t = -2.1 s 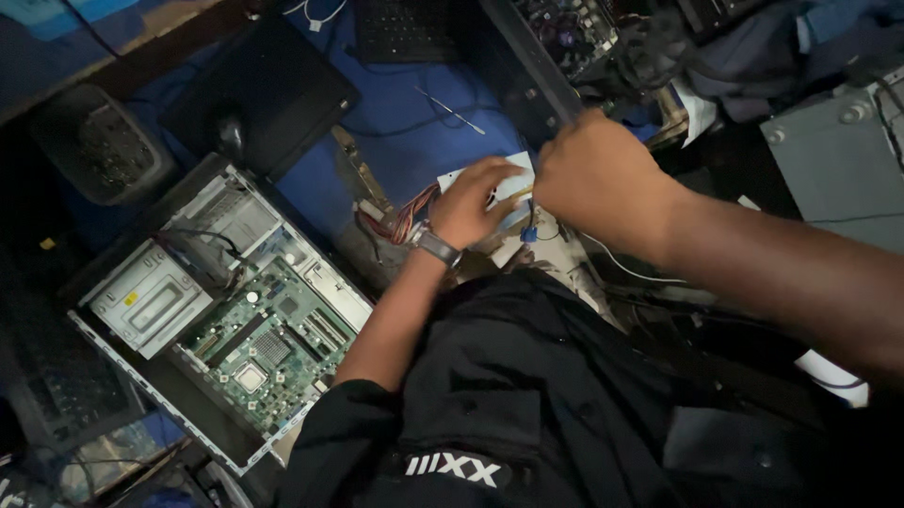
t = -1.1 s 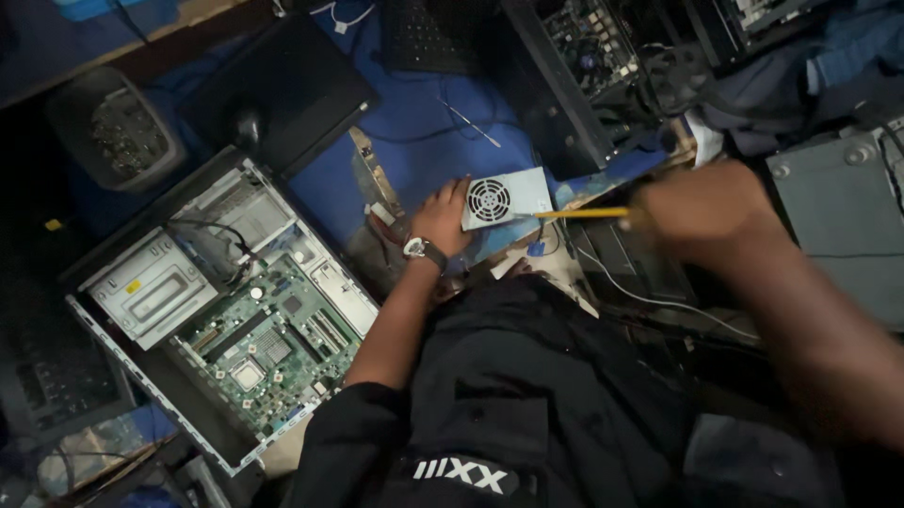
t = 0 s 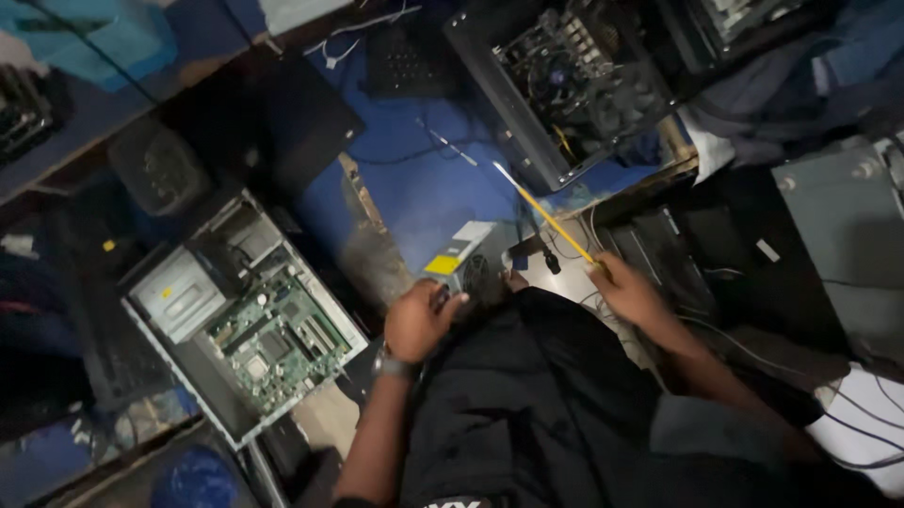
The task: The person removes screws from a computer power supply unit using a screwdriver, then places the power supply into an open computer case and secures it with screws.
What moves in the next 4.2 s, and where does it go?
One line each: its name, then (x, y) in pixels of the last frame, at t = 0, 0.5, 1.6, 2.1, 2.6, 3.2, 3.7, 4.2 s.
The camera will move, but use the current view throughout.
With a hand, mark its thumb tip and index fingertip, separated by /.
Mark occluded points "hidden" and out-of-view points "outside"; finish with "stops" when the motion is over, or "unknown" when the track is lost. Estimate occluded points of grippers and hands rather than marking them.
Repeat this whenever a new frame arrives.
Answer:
grey power supply unit with yellow label: (468, 258) (410, 390) (286, 472) (265, 463) (270, 435) (325, 314) (381, 308) (390, 309)
long yellow screwdriver: (557, 226) (465, 211) (435, 218) stops
open computer case with green motherboard: (243, 319) (243, 319) (266, 294) (302, 296) (284, 313) stops
left hand: (464, 298)/(438, 296) (430, 426)/(401, 443) (254, 507)/outside (229, 494)/outside (240, 448)/(236, 479) (279, 316)/(244, 316) (356, 289)/(339, 277) (361, 287)/(356, 291)
right hand: (587, 271)/(591, 264) (495, 235)/(505, 227) (365, 291)/(383, 278) (400, 299)/(412, 282) (351, 387)/(314, 329) (313, 334)/(311, 271) (355, 321)/(353, 278) (366, 314)/(360, 274)

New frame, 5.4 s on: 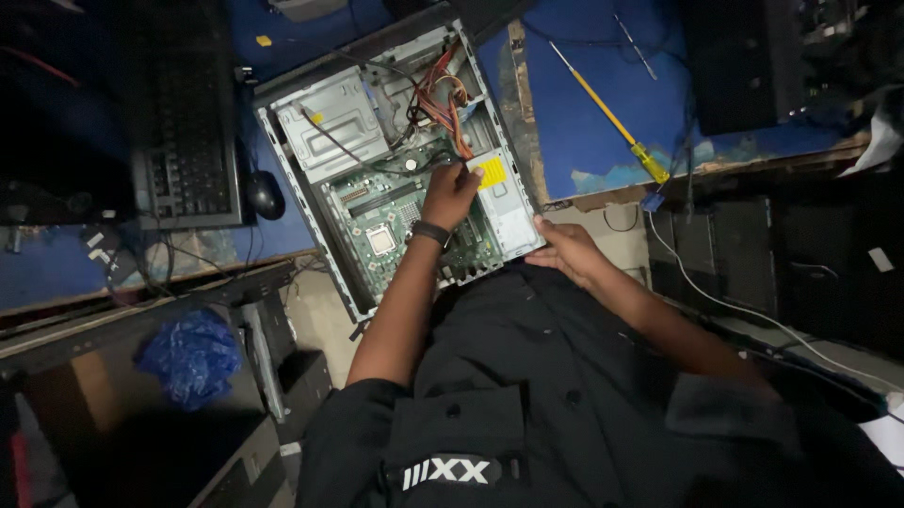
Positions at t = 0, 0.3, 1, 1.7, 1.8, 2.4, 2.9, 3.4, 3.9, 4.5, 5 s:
grey power supply unit with yellow label: (503, 202) (509, 169) (504, 165) (503, 167) (501, 168) (511, 165) stops
long yellow screwdriver: (609, 114) (609, 114) (609, 114) (609, 114) (609, 114) (602, 115) (715, 261) (792, 314) (794, 302) (709, 252) (686, 250)
open computer case with green motherboard: (400, 164) (401, 142) (405, 134) (410, 141) (408, 142) (406, 155) stops
left hand: (482, 170)/(466, 183) (485, 139)/(477, 144) (475, 129)/(468, 134) (472, 129)/(458, 134) (470, 128)/(458, 134) (466, 177)/(446, 155) (652, 191)/(651, 176) (707, 153)/(711, 137) (721, 164)/(724, 142) (584, 221)/(582, 213) (562, 219)/(566, 215)
right hand: (540, 219)/(529, 235) (546, 179)/(539, 197) (539, 204)/(543, 195) (532, 209)/(536, 204) (529, 208)/(536, 203) (603, 150)/(617, 138) (711, 306)/(711, 308) (769, 364)/(764, 362) (778, 359)/(775, 353) (733, 292)/(726, 286) (721, 277)/(717, 268)

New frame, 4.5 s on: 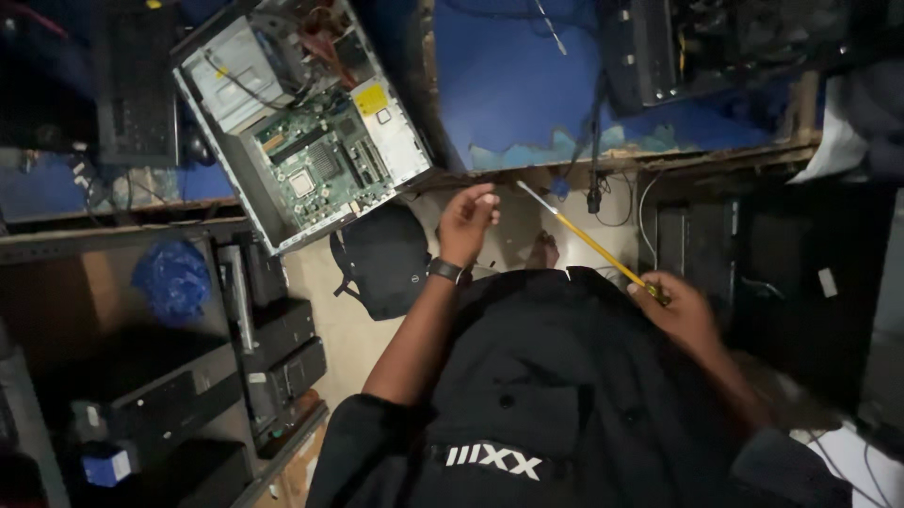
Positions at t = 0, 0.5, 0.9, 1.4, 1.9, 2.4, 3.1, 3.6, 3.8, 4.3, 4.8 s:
long yellow screwdriver: (593, 244) (567, 237) (568, 238) (573, 237) (562, 252) (516, 256) (486, 266) (477, 258) stops
small metal screw: hidden (471, 194) (476, 195) (479, 198) (471, 213) (450, 198) (447, 192) (444, 181) stops
left hand: (489, 199)/(492, 192) (459, 194)/(467, 190) (465, 192)/(474, 190) (475, 197)/(481, 193) (468, 211)/(472, 201) (448, 192)/(458, 192) (445, 191)/(452, 186) (443, 184)/(447, 173) (442, 183)/(447, 173) (438, 182)/(443, 178) (407, 133)/(383, 89)
right hand: (635, 292)/(634, 287) (620, 274)/(623, 265) (618, 273)/(624, 262) (633, 273)/(636, 260) (618, 283)/(619, 270) (557, 296)/(564, 287) (507, 313)/(515, 316) (496, 303)/(503, 306) (495, 301)/(501, 307) (495, 301)/(500, 308) (498, 311)/(510, 307)

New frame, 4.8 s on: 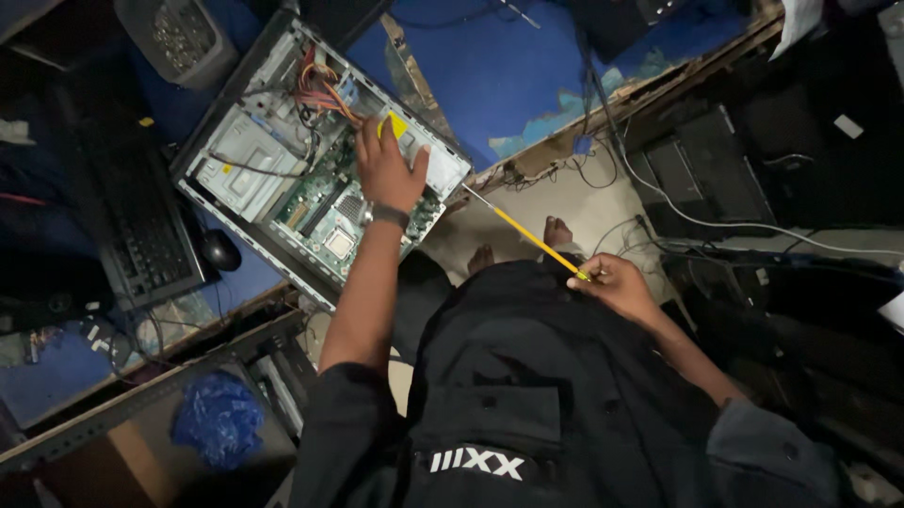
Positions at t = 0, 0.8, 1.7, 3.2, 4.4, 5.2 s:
left hand: (425, 150)/(388, 119) (422, 122)/(380, 100) (431, 129)/(378, 104) stops
right hand: (573, 285)/(580, 277) (583, 277)/(583, 275) (573, 276)/(570, 291) (572, 287)/(576, 290) (567, 289)/(566, 299) (579, 267)/(576, 295)

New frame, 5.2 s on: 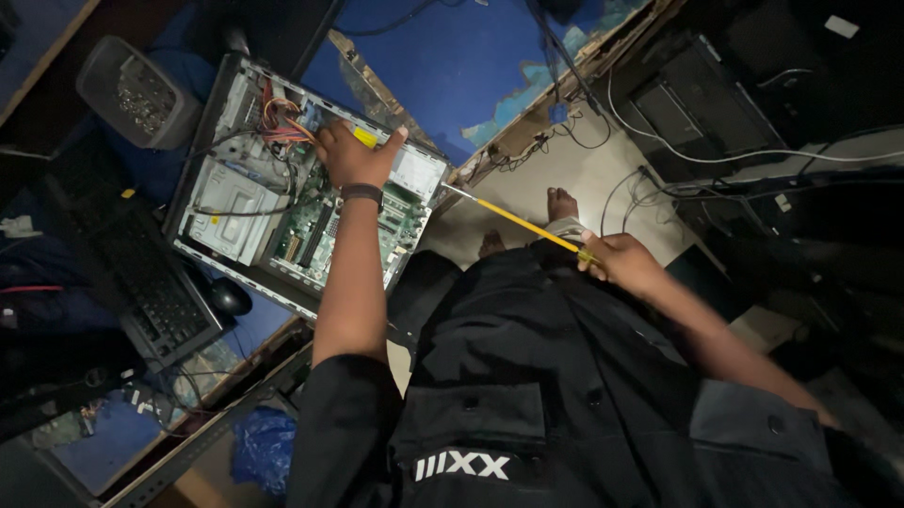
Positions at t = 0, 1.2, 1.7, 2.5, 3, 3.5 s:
long yellow screwdriver: (527, 226) (531, 227) (523, 234) (658, 206) (700, 184) (704, 178)
left hand: (401, 134)/(346, 125) (405, 134)/(347, 125) (401, 138)/(343, 128) (599, 89)/(598, 69) (602, 27)/(599, 18) (604, 27)/(603, 20)
right hand: (582, 237)/(586, 265) (575, 264)/(588, 256) (576, 249)/(578, 280) (708, 247)/(698, 268) (759, 222)/(744, 248) (761, 206)/(747, 235)

